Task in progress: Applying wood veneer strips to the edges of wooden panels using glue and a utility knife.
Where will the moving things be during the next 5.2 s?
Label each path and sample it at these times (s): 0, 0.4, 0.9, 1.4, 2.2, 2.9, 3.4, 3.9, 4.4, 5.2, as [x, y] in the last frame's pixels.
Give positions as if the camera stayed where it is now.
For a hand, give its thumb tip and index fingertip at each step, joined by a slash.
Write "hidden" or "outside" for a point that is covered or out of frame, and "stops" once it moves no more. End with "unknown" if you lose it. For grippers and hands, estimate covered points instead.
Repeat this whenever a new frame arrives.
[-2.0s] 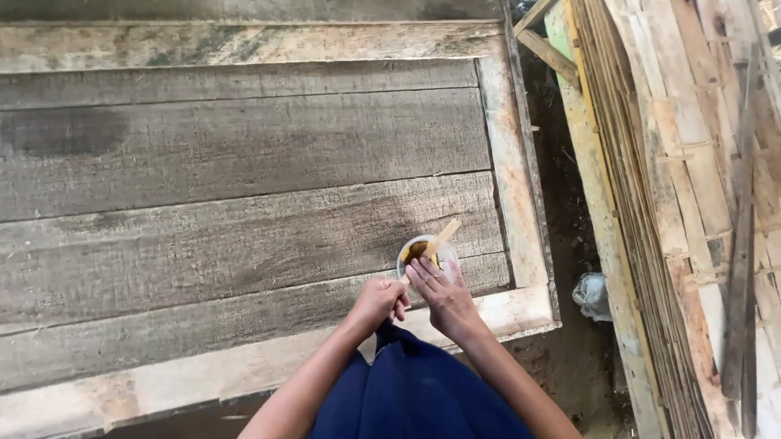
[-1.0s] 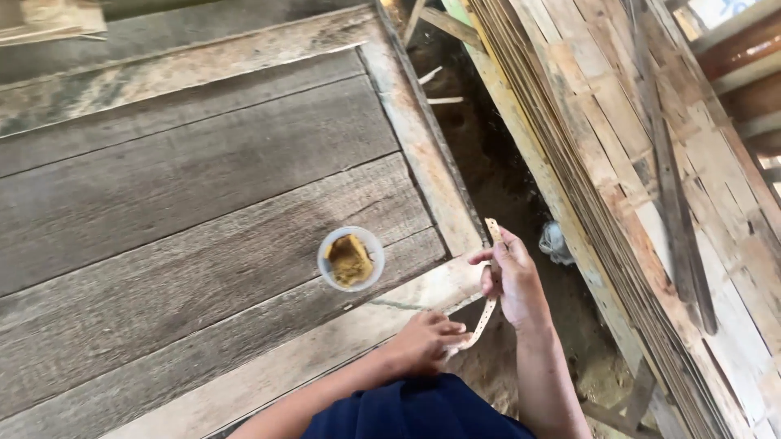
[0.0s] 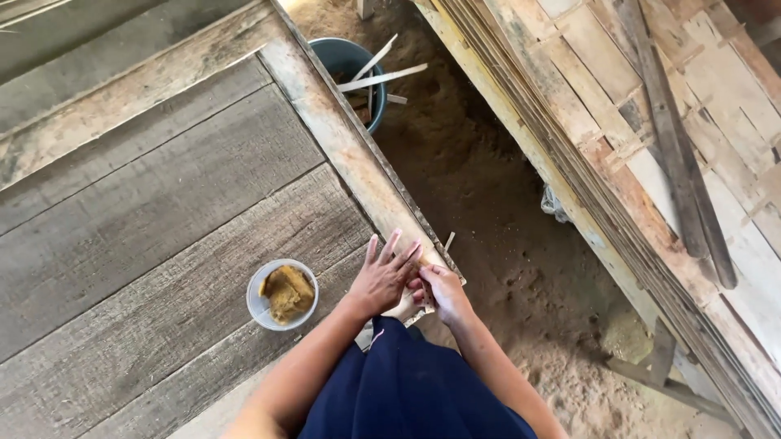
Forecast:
perforated tan veneer tape strip: [421, 280] [427, 285] [429, 289] [434, 289] [417, 307] [422, 314] [419, 319] [417, 317] [424, 317] [424, 330]
left hand: [404, 278]/[421, 250] [408, 278]/[431, 256] [411, 282]/[432, 267] [408, 285]/[431, 271] [429, 259]/[423, 260] [410, 308]/[399, 273] [417, 305]/[412, 272] [416, 303]/[418, 271] [420, 304]/[422, 274] [413, 303]/[413, 268]
right hand: [423, 268]/[421, 275] [426, 266]/[424, 274] [430, 275]/[428, 285] [433, 284]/[434, 294] [426, 270]/[428, 278] [431, 279]/[429, 281] [425, 280]/[427, 285] [429, 281]/[429, 282] [434, 277]/[431, 285] [429, 278]/[449, 267]

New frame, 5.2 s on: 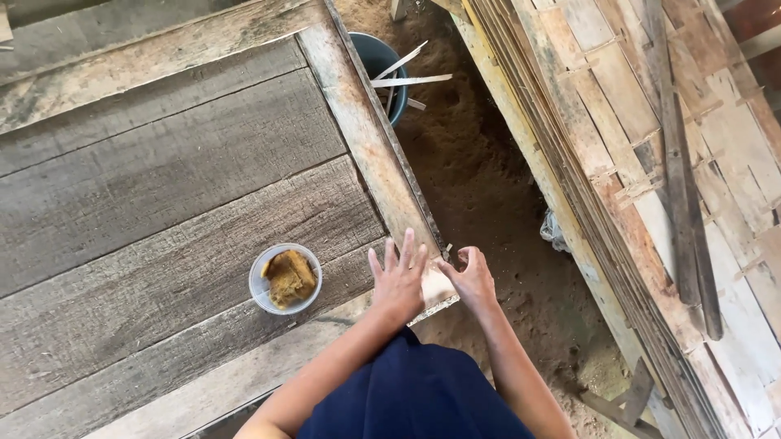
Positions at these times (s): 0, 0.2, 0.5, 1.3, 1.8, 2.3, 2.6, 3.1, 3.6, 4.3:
perforated tan veneer tape strip: [437, 306] [437, 306] [437, 306] [437, 306] [415, 252] [336, 223] [330, 276] [182, 254] [241, 54] [328, 72]
left hand: [425, 287]/[427, 252] [417, 284]/[422, 255] [414, 276]/[418, 252] [467, 291]/[468, 239] [390, 298]/[400, 309] [324, 287]/[336, 297] [311, 298]/[323, 304] [154, 329]/[182, 306] [240, 103]/[254, 79] [277, 39]/[254, 2]
right hand: [440, 263]/[459, 255] [431, 261]/[461, 249] [436, 266]/[467, 255] [491, 269]/[489, 253] [444, 235]/[440, 203] [358, 272]/[311, 257] [362, 274]/[317, 258] [143, 305]/[156, 305] outside outside/[289, 11]

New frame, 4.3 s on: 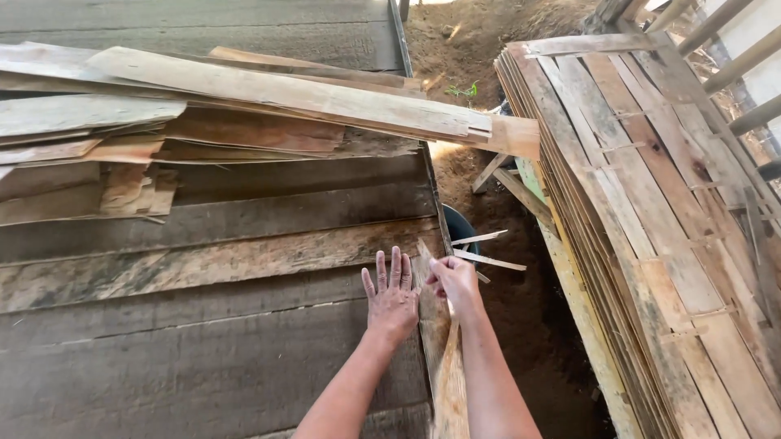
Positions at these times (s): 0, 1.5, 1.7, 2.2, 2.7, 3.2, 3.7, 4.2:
perforated tan veneer tape strip: [449, 320] [443, 383] [438, 375] [421, 375] [411, 364] [411, 326] [417, 327] [410, 380]
left hand: [415, 291]/[405, 259] [419, 297]/[432, 275] [419, 298]/[432, 276] [420, 295]/[431, 273] [419, 303]/[427, 278] [427, 307]/[429, 286] [425, 312]/[426, 307] [425, 316]/[425, 307]
right hand: [433, 261]/[431, 270] [435, 279]/[434, 282] [437, 280]/[437, 284] [435, 282]/[439, 287] [447, 282]/[442, 288] [449, 272]/[446, 272] [451, 277]/[455, 272] [442, 282]/[470, 267]

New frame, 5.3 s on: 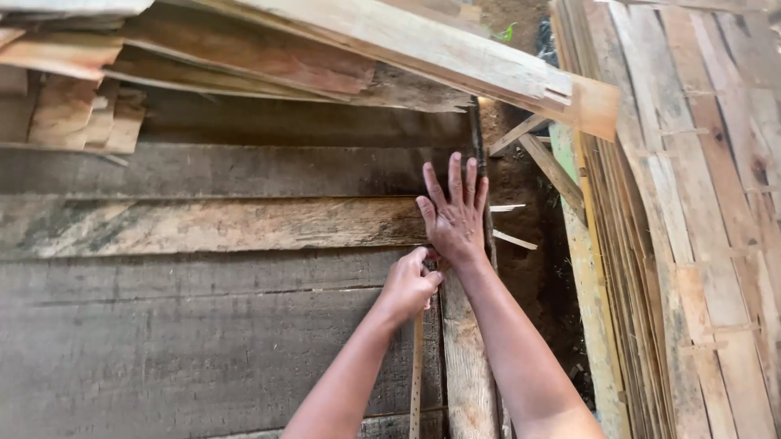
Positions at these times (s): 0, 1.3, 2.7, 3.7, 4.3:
perforated tan veneer tape strip: [417, 360] [387, 389] hidden outside outside
left hand: [437, 276]/[439, 263] [385, 305]/[372, 247] outside outside outside
right hand: [419, 200]/[426, 166] [415, 298]/[400, 296] unknown

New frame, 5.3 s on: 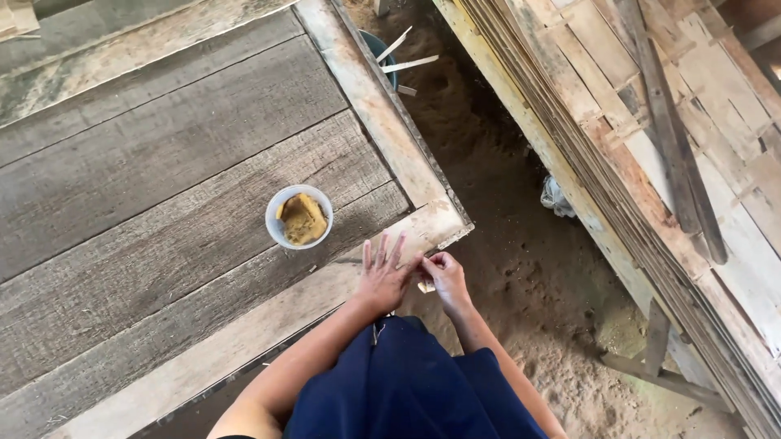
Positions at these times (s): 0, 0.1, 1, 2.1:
clear plastic cup with yellow sponge: [299, 217] [299, 217] [299, 217] [150, 252]
perforated tan veneer tape strip: [426, 282] [429, 284] [444, 278] hidden
left hand: [410, 282]/[420, 257] [408, 281]/[420, 259] [424, 284]/[427, 253] [66, 395]/[63, 379]
right hand: [422, 261]/[425, 264] [424, 263]/[426, 265] [461, 257]/[468, 253] [154, 275]/[165, 250]

